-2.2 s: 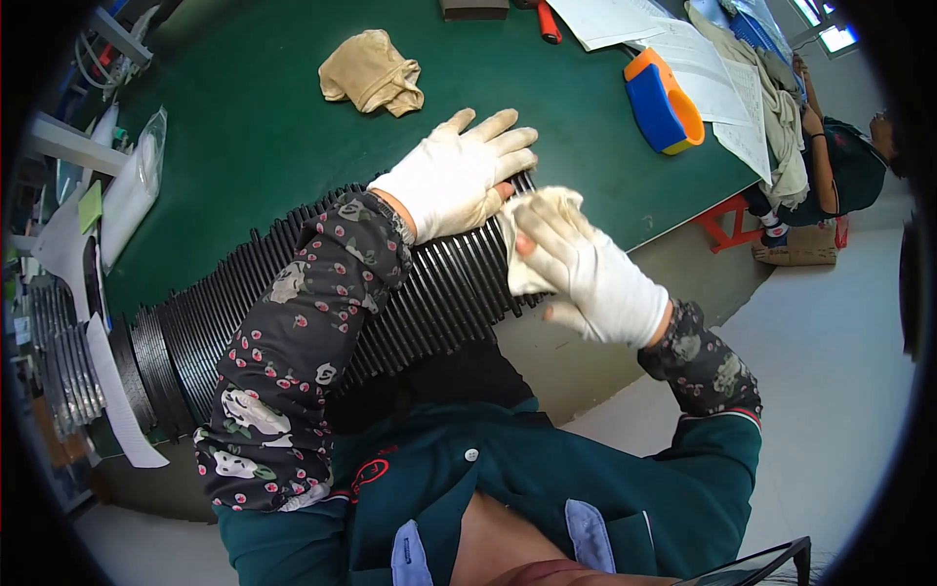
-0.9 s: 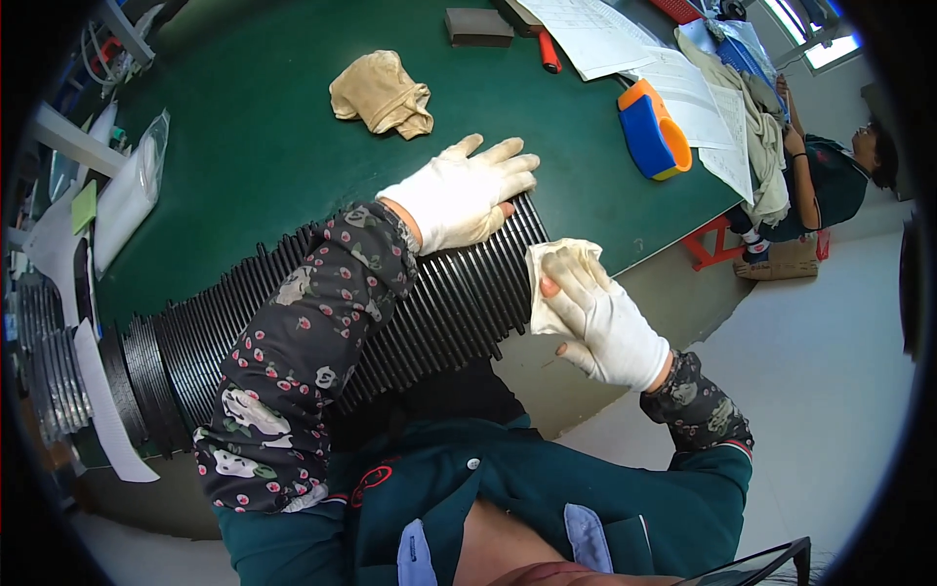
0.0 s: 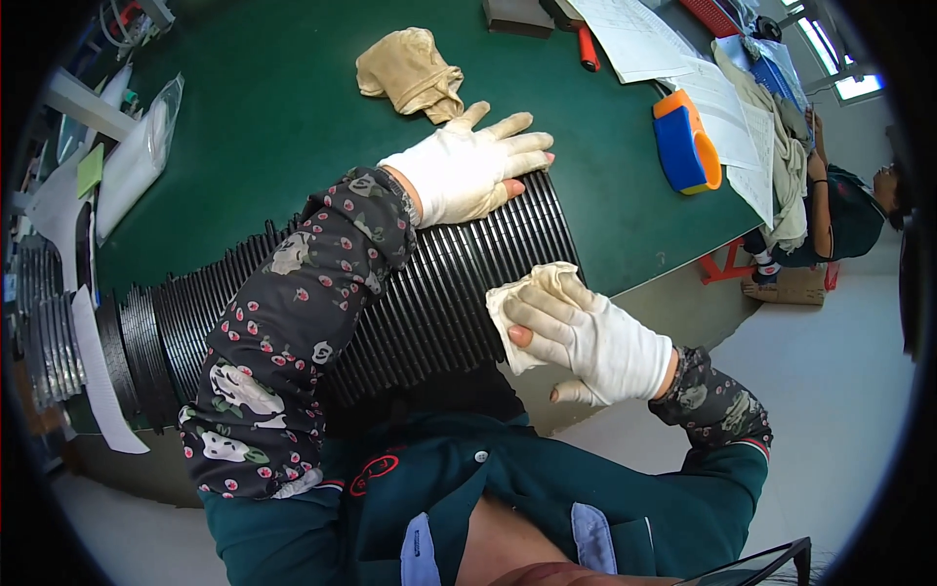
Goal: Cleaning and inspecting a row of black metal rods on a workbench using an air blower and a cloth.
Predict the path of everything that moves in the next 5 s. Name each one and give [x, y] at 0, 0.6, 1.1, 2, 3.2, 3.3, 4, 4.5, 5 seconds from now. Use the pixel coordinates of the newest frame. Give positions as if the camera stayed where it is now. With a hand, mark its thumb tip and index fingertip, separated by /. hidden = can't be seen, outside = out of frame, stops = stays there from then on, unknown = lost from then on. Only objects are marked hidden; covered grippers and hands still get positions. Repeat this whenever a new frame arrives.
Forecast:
folded off-white wiping cloth: [530, 312] [478, 242] [462, 335] [488, 410] [532, 393] [557, 301] [571, 304] [583, 303] [527, 251]
row of black metal rods: [392, 305] [392, 305] [392, 305] [392, 305] [386, 293] [382, 292] [372, 296] stops
left hand: [518, 190]/[542, 156] [512, 180]/[546, 149] [520, 187]/[552, 159] [512, 175]/[544, 147] [546, 229]/[574, 184] [538, 223]/[566, 180] [544, 226]/[567, 185] [536, 213]/[571, 185] [509, 202]/[546, 147]
right hand: [556, 407]/[507, 330] [506, 323]/[457, 251] [503, 410]/[438, 352] [509, 437]/[480, 421] [557, 388]/[529, 384] [594, 322]/[577, 302] [593, 347]/[564, 323] [605, 340]/[571, 313] [564, 290]/[539, 264]

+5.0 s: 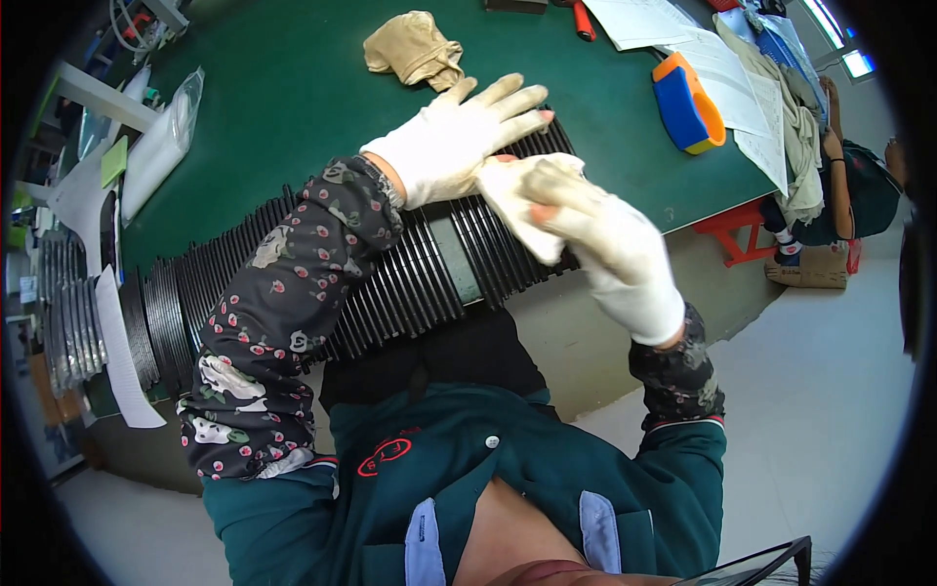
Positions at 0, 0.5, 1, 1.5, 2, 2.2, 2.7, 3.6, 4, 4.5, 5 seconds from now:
folded off-white wiping cloth: [527, 202] [497, 262] [476, 325] [482, 365] [423, 244] [385, 280] [349, 324] [251, 367] [199, 263] [188, 338] [202, 366]
row of black metal rods: [384, 272] [384, 272] [384, 272] [384, 272] [384, 272] [337, 281] [336, 273] [284, 261] [306, 280] [280, 279] [285, 260]
left hand: [513, 167]/[546, 114] [490, 174]/[523, 133] [501, 173]/[530, 131] [509, 162]/[536, 114] [338, 225]/[351, 165] [335, 223]/[354, 163] [329, 195]/[337, 126] [184, 470]/[139, 416] [177, 441]/[141, 388] [173, 422]/[142, 376] [170, 414]/[139, 376]
right hand: [568, 243]/[538, 212] [552, 298]/[522, 265] [534, 359]/[502, 348] [546, 382]/[508, 383] [439, 331]/[403, 251] [436, 358]/[366, 289] [411, 386]/[332, 334] [295, 394]/[253, 372] [233, 311]/[187, 272] [223, 373]/[185, 343] [226, 375]/[206, 382]

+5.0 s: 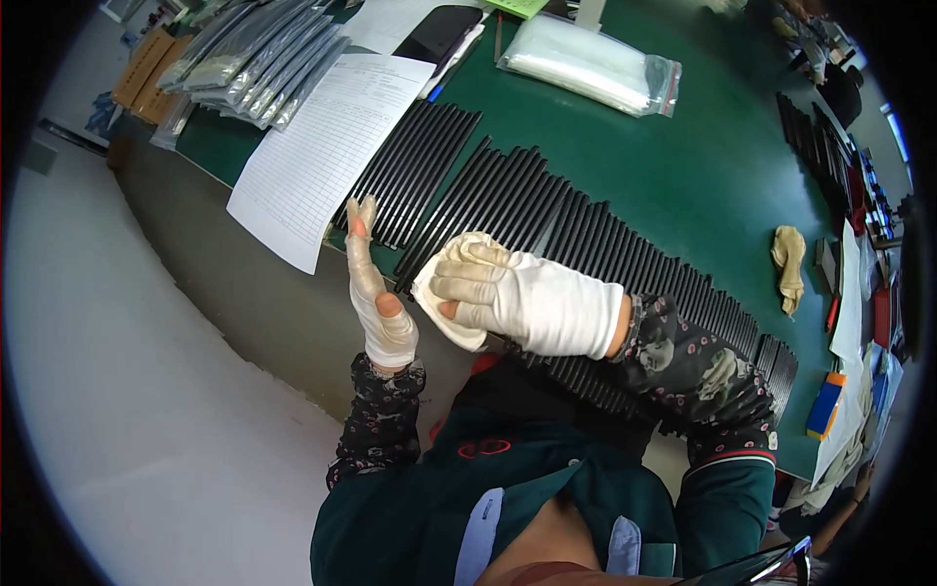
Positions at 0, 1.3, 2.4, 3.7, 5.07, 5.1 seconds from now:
folded off-white wiping cloth: [457, 287] [618, 339] [533, 246] [531, 408] [681, 435] [675, 455]
row of black metal rods: [556, 256] [581, 295] [558, 277] [583, 287] [655, 342] [655, 342]
left hand: [392, 310]/[351, 207] [434, 362]/[389, 249] [428, 318]/[391, 233] [404, 361]/[346, 269] [493, 355]/[463, 228] [502, 365]/[473, 235]
right hand: [481, 323]/[445, 305] [588, 428]/[595, 336] [524, 312]/[509, 219] [554, 427]/[523, 415] [673, 464]/[681, 440] [666, 481]/[674, 459]

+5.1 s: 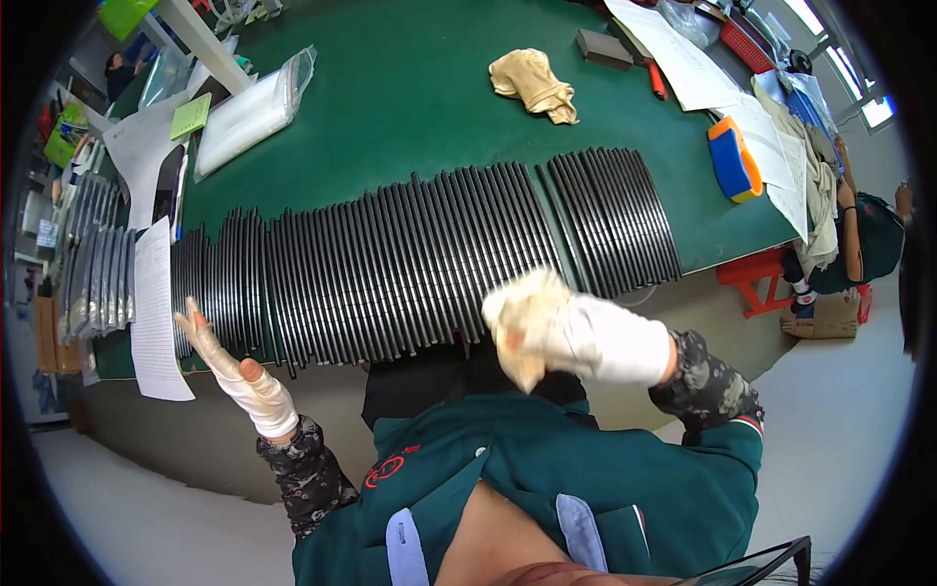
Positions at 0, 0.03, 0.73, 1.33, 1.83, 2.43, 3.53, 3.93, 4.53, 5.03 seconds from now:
folded off-white wiping cloth: [523, 322] [525, 347] [633, 235] [516, 211] [517, 241] [583, 138] [477, 225] [479, 242] [476, 259] [501, 131]
left hand: [252, 375]/[194, 312] [256, 377]/[195, 313] [562, 381]/[592, 303] [560, 381]/[587, 316] [558, 382]/[571, 341] [560, 374]/[592, 303] [524, 401]/[561, 338] [524, 405]/[559, 346] [519, 405]/[556, 347] [530, 398]/[573, 339]
right hand: [550, 354]/[517, 329] [550, 376]/[518, 354] [654, 252]/[638, 221] [514, 256]/[505, 199] [510, 305]/[507, 242] [581, 153]/[566, 140] [487, 261]/[462, 213] [483, 273]/[464, 230] [487, 293]/[467, 257] [503, 139]/[492, 129]

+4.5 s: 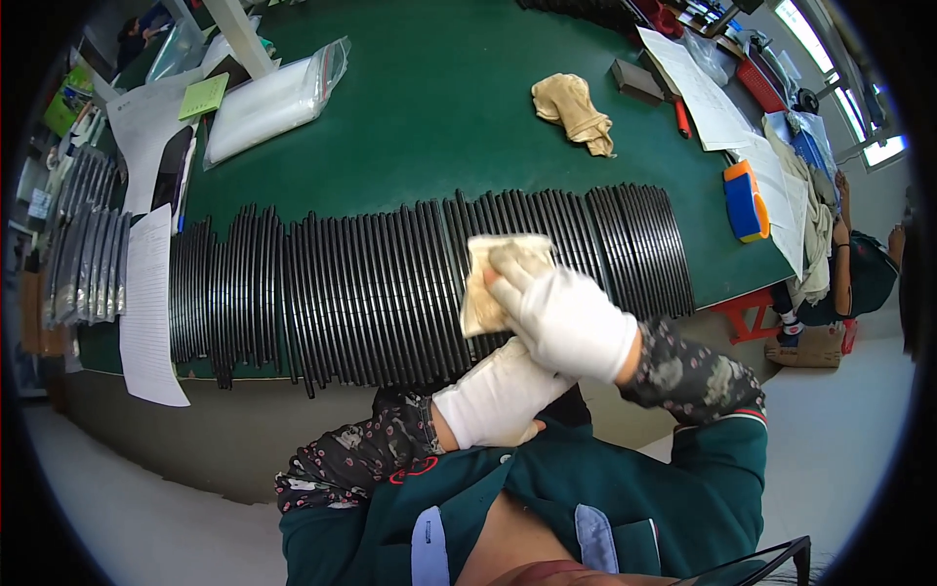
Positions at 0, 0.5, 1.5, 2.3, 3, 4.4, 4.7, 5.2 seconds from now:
folded off-white wiping cloth: [501, 281] [541, 156] [438, 296] [536, 465] [488, 310] [727, 256] stops
row of black metal rods: [425, 292] [423, 293] [396, 292] [427, 287] stops
left hand: [534, 427]/[574, 373] [547, 421]/[594, 367] [515, 443]/[564, 382] [377, 376]/[337, 320] [409, 318]/[389, 255] [479, 398]/[481, 328] [483, 388]/[472, 329] [492, 384]/[475, 324]
right hand: [513, 317]/[496, 279] [551, 167]/[535, 153] [449, 374]/[428, 292] [560, 454]/[536, 449] [511, 324]/[495, 297] [633, 297]/[646, 262] stops

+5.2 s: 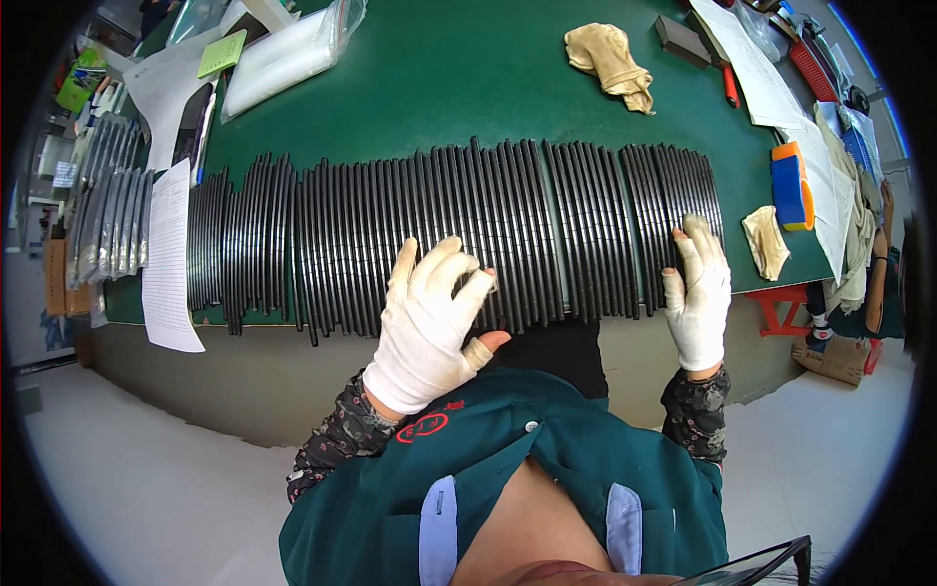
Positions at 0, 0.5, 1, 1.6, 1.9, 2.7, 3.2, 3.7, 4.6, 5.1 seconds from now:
row of black metal rods: [445, 237] [445, 237] [470, 236] [517, 236] [518, 229] [530, 223] [522, 221] [532, 222] [513, 216] [508, 220]
left hand: [504, 342]/[491, 278] [499, 344]/[505, 282] [464, 305]/[458, 265] [429, 278]/[416, 231] [424, 283]/[394, 224] [495, 308]/[478, 230] [500, 308]/[470, 230] [500, 302]/[481, 228] [501, 307]/[469, 231] [504, 306]/[474, 231]
right hand: [666, 266]/[681, 232] [667, 266]/[680, 231] [655, 281]/[673, 242] [597, 409]/[594, 365] [708, 295]/[732, 264] [674, 319]/[694, 300] [706, 291]/[718, 277] [662, 346]/[682, 317] [711, 289]/[711, 279] [696, 292]/[706, 278]

